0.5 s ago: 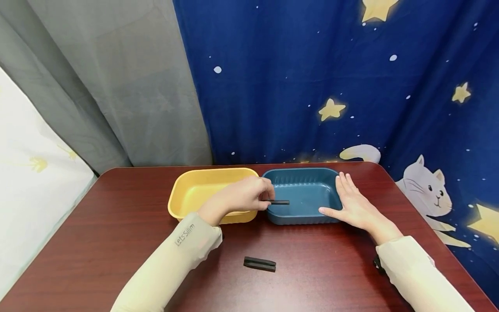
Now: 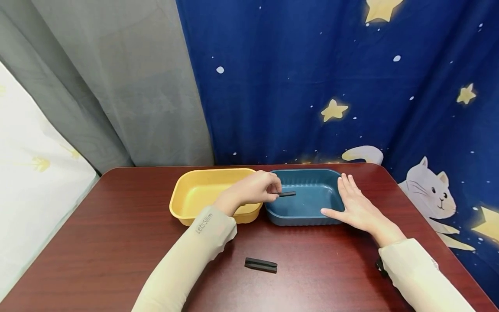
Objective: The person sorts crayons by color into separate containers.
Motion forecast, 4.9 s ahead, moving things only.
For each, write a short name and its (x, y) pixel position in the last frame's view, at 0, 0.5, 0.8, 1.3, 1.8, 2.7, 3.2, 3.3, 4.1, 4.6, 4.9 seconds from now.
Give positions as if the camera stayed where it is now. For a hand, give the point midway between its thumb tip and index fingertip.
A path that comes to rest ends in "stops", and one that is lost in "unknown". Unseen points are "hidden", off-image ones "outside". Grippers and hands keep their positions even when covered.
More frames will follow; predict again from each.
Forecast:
black crayon: (284, 194) (293, 194) (294, 196) (293, 203) stops
black crayon: (261, 262) (261, 262) (261, 262) (261, 262) (261, 262) (261, 262) (261, 262) (261, 262) (265, 264) (265, 261) (271, 256)
left hand: (273, 196) (283, 196) (285, 197) (284, 197) (287, 204) (271, 233) (261, 253) (261, 256) (256, 266) (256, 262) (263, 259)

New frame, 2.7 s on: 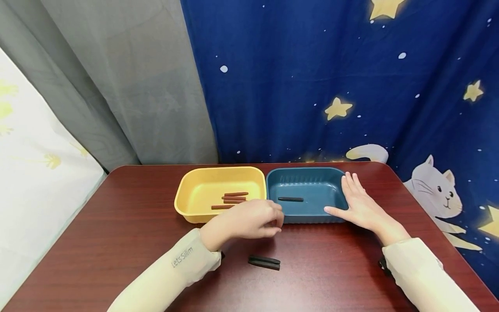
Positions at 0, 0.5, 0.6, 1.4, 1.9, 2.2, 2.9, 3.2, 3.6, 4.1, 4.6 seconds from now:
black crayon: (264, 259) (264, 259) (264, 259) (268, 261) (268, 258) (274, 253) (288, 231) (297, 219) (299, 206) (296, 201) (292, 208)
left hand: (274, 230) (264, 250) (264, 253) (259, 263) (259, 259) (266, 256) (281, 234) (288, 220) (294, 209) (290, 203) (288, 204)

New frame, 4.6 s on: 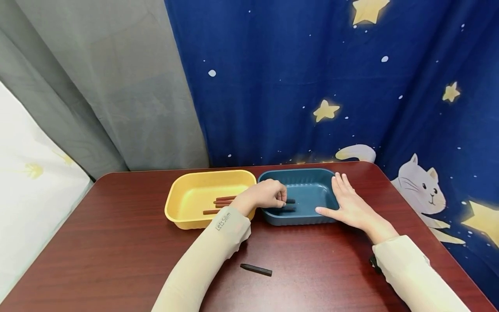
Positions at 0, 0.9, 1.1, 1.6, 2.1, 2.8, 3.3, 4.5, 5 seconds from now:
black crayon: (256, 270) (256, 270) (256, 270) (256, 270) (259, 271) (259, 271) (262, 260) (275, 217) (282, 206)
left hand: (280, 206) (278, 221) (274, 226) (262, 248) (254, 271) (250, 272) (254, 262) (268, 219) (275, 209)

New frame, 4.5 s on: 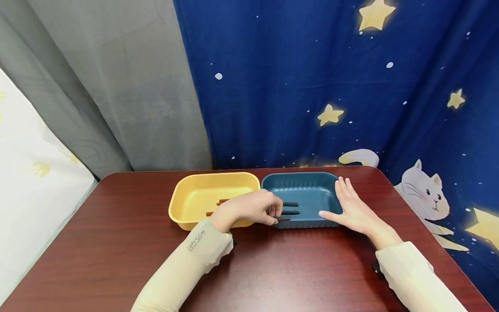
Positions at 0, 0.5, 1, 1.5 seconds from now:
black crayon: (279, 219) (286, 208) (288, 200) (291, 207)
left hand: (272, 222) (278, 212) (282, 204) (283, 208)

